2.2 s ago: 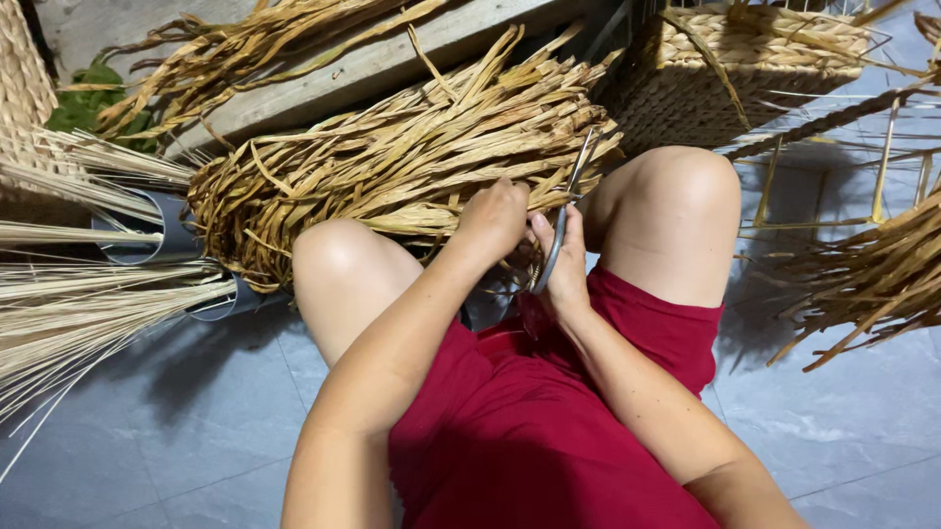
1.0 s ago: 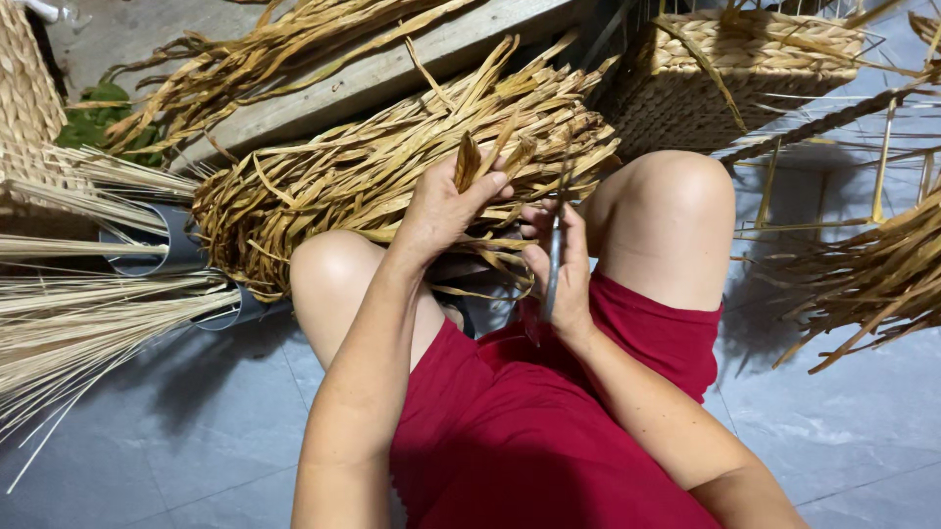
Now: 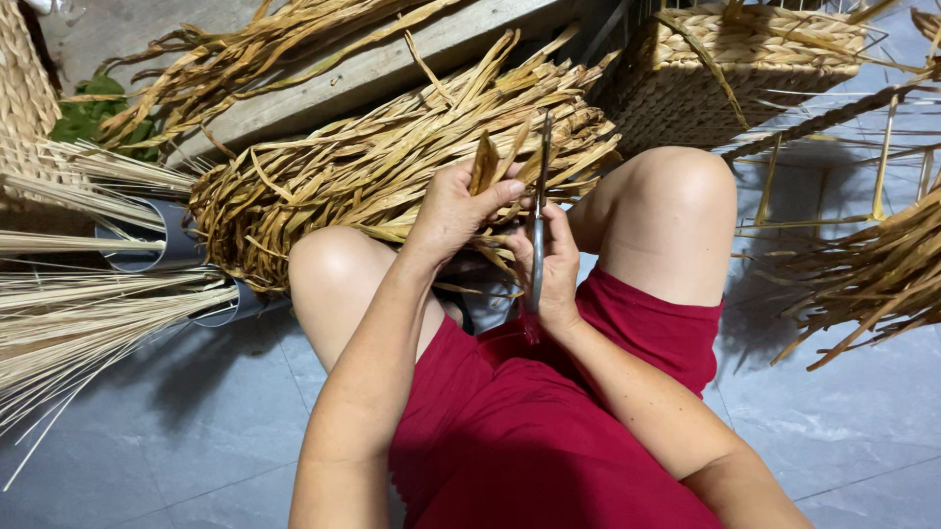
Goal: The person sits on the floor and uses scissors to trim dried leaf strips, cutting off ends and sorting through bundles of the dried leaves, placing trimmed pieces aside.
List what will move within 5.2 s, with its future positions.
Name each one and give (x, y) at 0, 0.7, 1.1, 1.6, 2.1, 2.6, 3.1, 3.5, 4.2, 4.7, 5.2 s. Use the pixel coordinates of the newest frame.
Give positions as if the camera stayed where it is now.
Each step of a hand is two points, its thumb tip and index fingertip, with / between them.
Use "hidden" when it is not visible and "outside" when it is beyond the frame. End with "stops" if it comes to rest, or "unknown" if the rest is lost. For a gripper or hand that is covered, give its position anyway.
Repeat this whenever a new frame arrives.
metal scissors with grey handles: (540, 210) (555, 206) (581, 205) (577, 211) (540, 206) (554, 204) (561, 206) (551, 209) (539, 208) (564, 205) (552, 209)
handful of dried leaf strips: (484, 169) (493, 180) (497, 160) (489, 153) (487, 167) (497, 165) (493, 138) (483, 138) (503, 161) (512, 147) (481, 135)
left hand: (518, 185)/(518, 175) (520, 188)/(519, 188) (499, 178)/(493, 158) (504, 168)/(499, 145) (514, 184)/(509, 172) (516, 173)/(514, 166) (506, 168)/(494, 143) (502, 149)/(493, 138) (519, 182)/(518, 163) (497, 172)/(496, 148) (498, 148)/(492, 137)
right hand: (508, 238)/(526, 206) (525, 229)/(538, 205) (558, 216)/(564, 195) (548, 220)/(556, 198) (511, 230)/(528, 199) (528, 223)/(536, 204) (538, 217)/(544, 201) (524, 225)/(535, 200) (517, 225)/(522, 206) (541, 216)/(543, 202) (529, 221)/(536, 199)

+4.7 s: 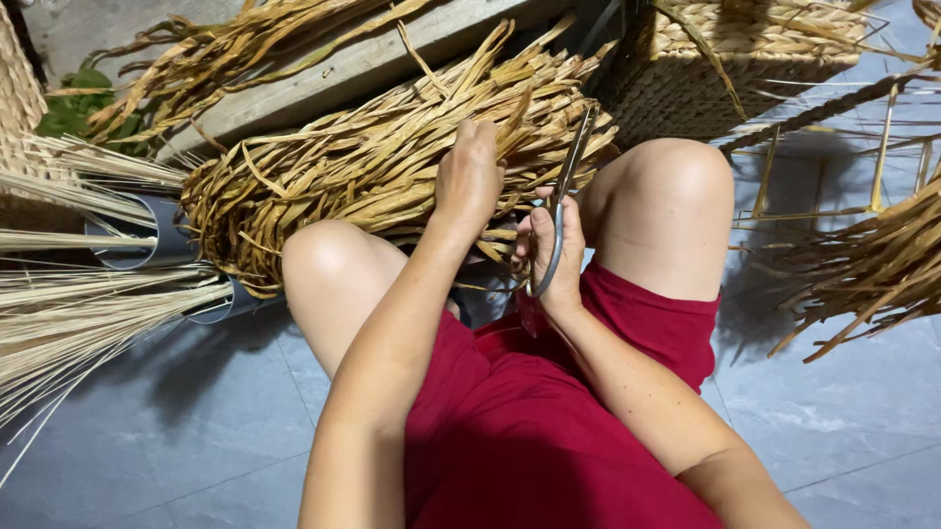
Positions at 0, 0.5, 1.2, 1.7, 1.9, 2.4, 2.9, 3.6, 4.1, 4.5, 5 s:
metal scissors with grey handles: (560, 198) (549, 202) (531, 199) (526, 199) (528, 199) (561, 196) (575, 195) (520, 202) (513, 206) (523, 205) (551, 197)
handful of dried leaf strips: (507, 140) (476, 127) (478, 146) (483, 148) (485, 148) (508, 164) (505, 175) (471, 146) (470, 143) (483, 151) (472, 141)
left hand: (493, 165)/(491, 141) (493, 140)/(487, 130) (510, 162)/(507, 154) (510, 160)/(511, 162) (513, 158)/(514, 162) (496, 185)/(498, 162) (484, 186)/(486, 172) (501, 167)/(495, 155) (501, 167)/(495, 154) (507, 177)/(507, 159) (499, 161)/(493, 144)
right hand: (537, 210)/(539, 195) (525, 215)/(532, 193) (501, 223)/(517, 190) (495, 219)/(512, 182) (498, 217)/(510, 186) (541, 200)/(542, 189) (556, 199)/(554, 186) (492, 226)/(507, 193) (489, 227)/(504, 191) (496, 222)/(507, 196) (524, 206)/(527, 194)

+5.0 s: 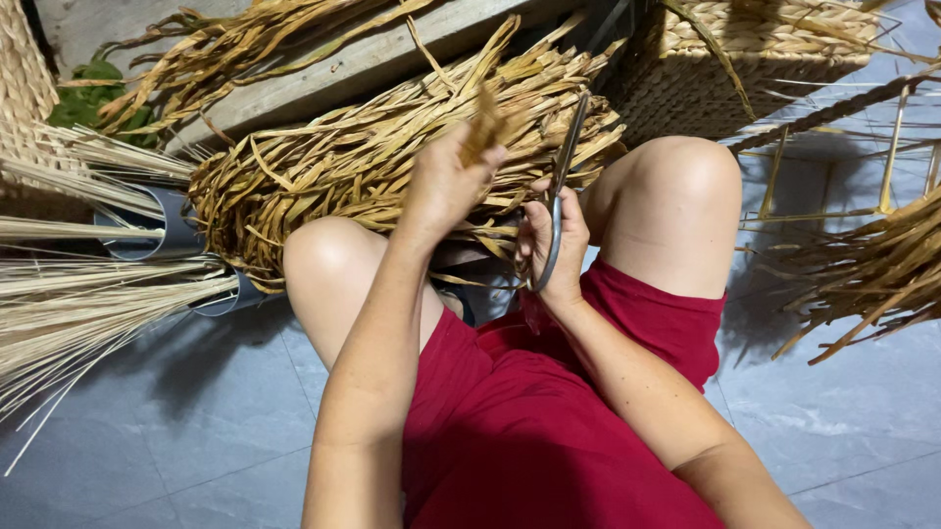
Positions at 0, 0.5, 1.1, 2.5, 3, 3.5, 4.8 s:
metal scissors with grey handles: (557, 194) (560, 197) (552, 198) (572, 197) (538, 202) (540, 199) (495, 212)
handful of dried leaf strips: (479, 137) (480, 128) (471, 132) (494, 134) (478, 136) (488, 146) (453, 129)
left hand: (506, 157)/(501, 140) (473, 148)/(473, 133) (500, 151)/(495, 131) (490, 154)/(487, 138) (505, 155)/(499, 143) (510, 164)/(510, 146) (478, 137)/(476, 133)
right hand: (530, 203)/(534, 191) (537, 202)/(539, 190) (530, 208)/(533, 190) (553, 197)/(549, 189) (515, 213)/(521, 191) (513, 211)/(519, 187) (474, 225)/(494, 181)

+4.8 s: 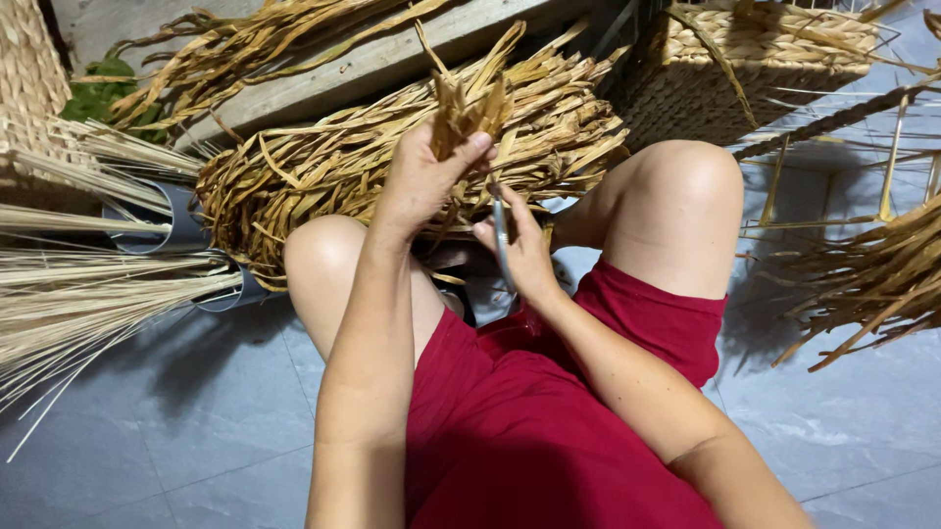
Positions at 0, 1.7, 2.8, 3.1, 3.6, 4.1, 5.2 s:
metal scissors with grey handles: (498, 213) (494, 202) (459, 236) (407, 310) (456, 306) (533, 276) (541, 307)
handful of dried leaf strips: (459, 129) outside (419, 292) (363, 328) (407, 298) (378, 299) (427, 317)
right hand: (477, 226)/(498, 182) (497, 218)/(457, 196) (402, 294)/(414, 247) (373, 380)/(374, 318) (421, 361)/(424, 308) (496, 303)/(506, 253) (519, 341)/(529, 296)

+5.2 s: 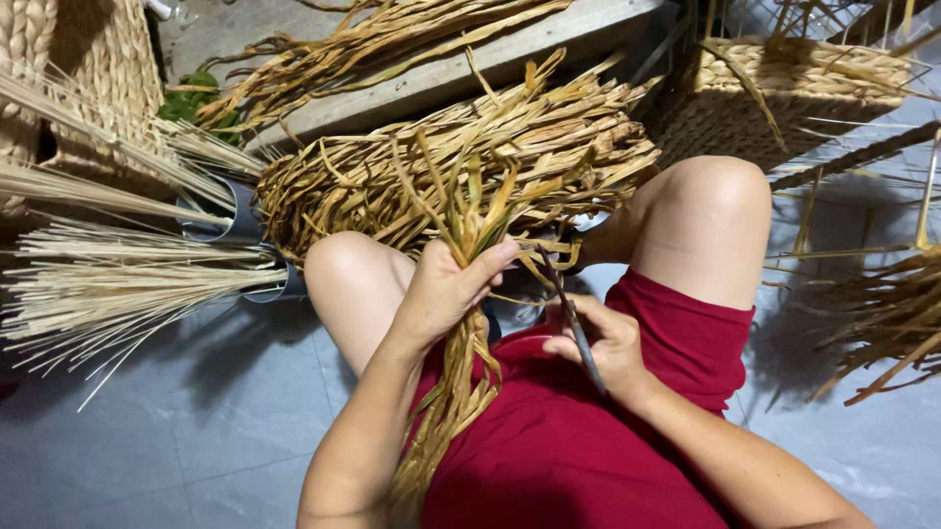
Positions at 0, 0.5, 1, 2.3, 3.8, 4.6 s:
metal scissors with grey handles: (569, 313) (597, 313) (619, 299) (567, 311) (640, 299) (549, 280)
handful of dried leaf strips: (462, 309) (450, 320) (431, 326) (407, 339) (457, 360) (399, 360)
left hand: (507, 249)/(510, 260) (499, 271)/(510, 289) (460, 284)/(483, 308) (374, 331)/(430, 336) (466, 369)/(485, 382) (363, 377)/(398, 405)
right hand: (546, 345)/(558, 302) (569, 339)/(577, 283) (596, 324)/(588, 288) (558, 347)/(545, 317) (614, 318)/(592, 290) (563, 293)/(523, 301)

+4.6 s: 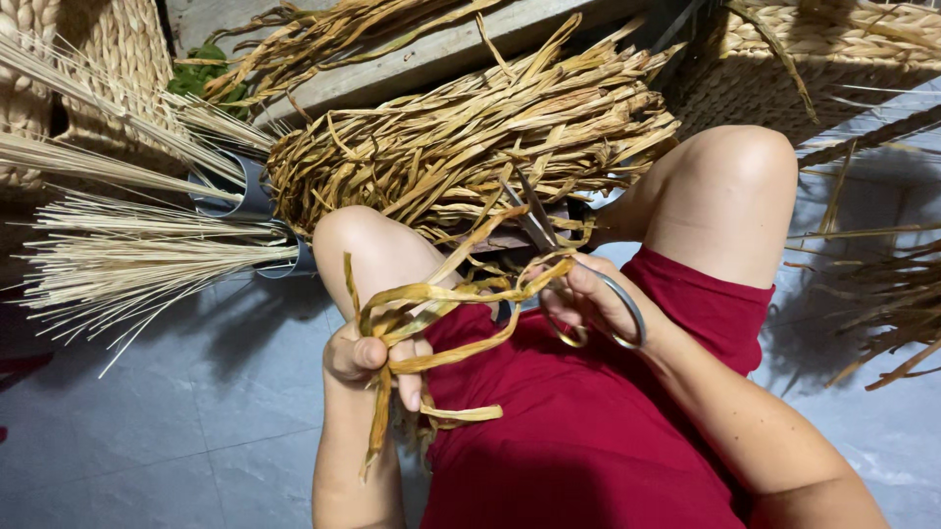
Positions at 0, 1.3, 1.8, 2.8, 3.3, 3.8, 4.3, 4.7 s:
metal scissors with grey handles: (559, 257) (521, 300) (557, 307) (556, 272) (520, 273) (573, 209) (444, 172) (569, 196)
handful of dried leaf strips: (404, 335) (409, 322) (378, 306) (408, 295) (472, 241) (529, 224) (431, 186) (416, 210)
left hand: (368, 351)/(404, 380) (372, 330)/(416, 371) (341, 302)/(395, 351) (384, 253)/(427, 243) (500, 138)/(524, 155) (494, 215)/(441, 112) (554, 266)/(557, 255) (429, 191)/(459, 189)
right hand: (573, 270)/(531, 279) (531, 308)/(498, 311) (573, 335)/(534, 324) (555, 299)/(533, 291) (462, 305)/(467, 213) (509, 216)/(513, 171) (417, 230)/(426, 135) (525, 250)/(548, 158)

